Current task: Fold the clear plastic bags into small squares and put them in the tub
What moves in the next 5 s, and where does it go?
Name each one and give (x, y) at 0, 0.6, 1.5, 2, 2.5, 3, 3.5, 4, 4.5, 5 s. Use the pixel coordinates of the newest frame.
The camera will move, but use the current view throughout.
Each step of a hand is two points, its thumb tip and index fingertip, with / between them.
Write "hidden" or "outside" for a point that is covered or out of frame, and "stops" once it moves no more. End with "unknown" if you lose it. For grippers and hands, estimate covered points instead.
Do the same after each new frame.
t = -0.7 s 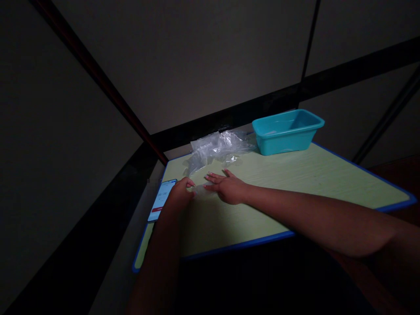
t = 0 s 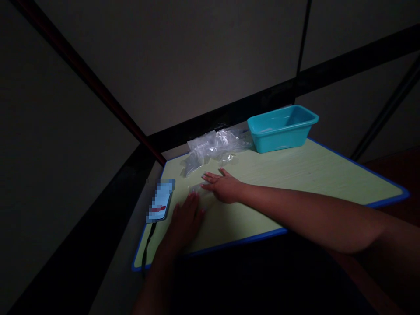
left hand: (201, 211)/(199, 197) (209, 192)/(201, 182) (213, 197)/(207, 184) (214, 197)/(209, 183) (215, 197)/(209, 184) (215, 197)/(209, 184) (212, 195)/(209, 184) unknown
right hand: (216, 193)/(201, 186) (214, 194)/(201, 187) (221, 192)/(207, 178) (223, 170)/(215, 169) (224, 184)/(211, 181) (222, 191)/(210, 170) (219, 191)/(206, 172) (217, 188)/(211, 170) (222, 193)/(212, 173) (221, 200)/(209, 186)

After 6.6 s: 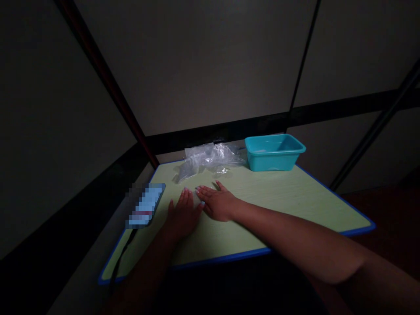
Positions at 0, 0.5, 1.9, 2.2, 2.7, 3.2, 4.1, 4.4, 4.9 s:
right hand: (202, 205)/(195, 193) (200, 208)/(199, 192) (206, 220)/(200, 196) (211, 229)/(206, 200) (208, 209)/(206, 192) (209, 209)/(208, 190) (209, 201)/(206, 183) stops

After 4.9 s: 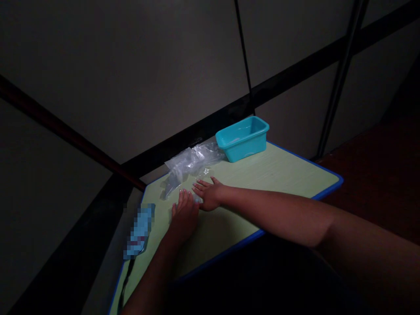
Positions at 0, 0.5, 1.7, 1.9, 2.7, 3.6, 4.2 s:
left hand: (194, 204)/(193, 193) (198, 202)/(196, 193) (197, 204)/(194, 194) (197, 204)/(194, 195) (186, 208)/(183, 199) (180, 202)/(175, 193) (203, 201)/(197, 188)

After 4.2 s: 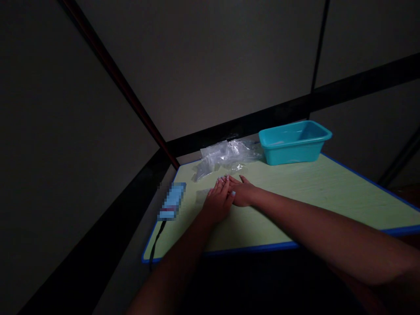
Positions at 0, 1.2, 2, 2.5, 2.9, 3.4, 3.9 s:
left hand: (232, 193)/(228, 179) (226, 193)/(220, 181) (228, 194)/(223, 183) (228, 193)/(220, 182) (215, 192)/(211, 183) (211, 192)/(199, 185) (219, 194)/(216, 185)

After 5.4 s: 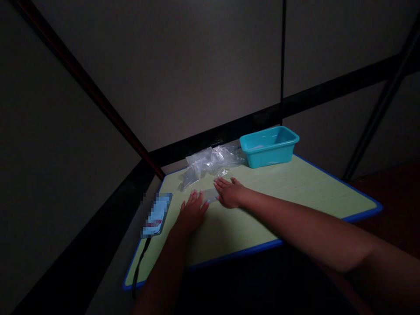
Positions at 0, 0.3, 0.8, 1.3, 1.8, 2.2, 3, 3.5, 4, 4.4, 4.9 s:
left hand: (207, 203)/(203, 193) (202, 202)/(193, 194) (221, 203)/(219, 187) (219, 198)/(215, 187) (220, 198)/(218, 187) (220, 197)/(215, 188) (214, 197)/(207, 188) (206, 196)/(197, 190) (198, 195)/(190, 187) (217, 197)/(214, 184) (218, 198)/(215, 188)

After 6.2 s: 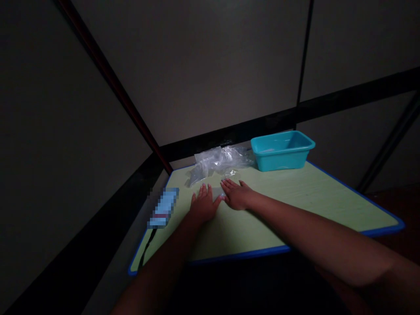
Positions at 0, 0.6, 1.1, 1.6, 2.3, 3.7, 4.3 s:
small folded clear plastic bag: (215, 193) (217, 193) (218, 194) (218, 194) (217, 195) (218, 194) (219, 202)
right hand: (222, 197)/(220, 183) (226, 187)/(223, 185) (228, 186)/(229, 185) (227, 186)/(229, 186) (221, 190)/(218, 188) (221, 176)/(221, 179) (219, 178)/(229, 185)

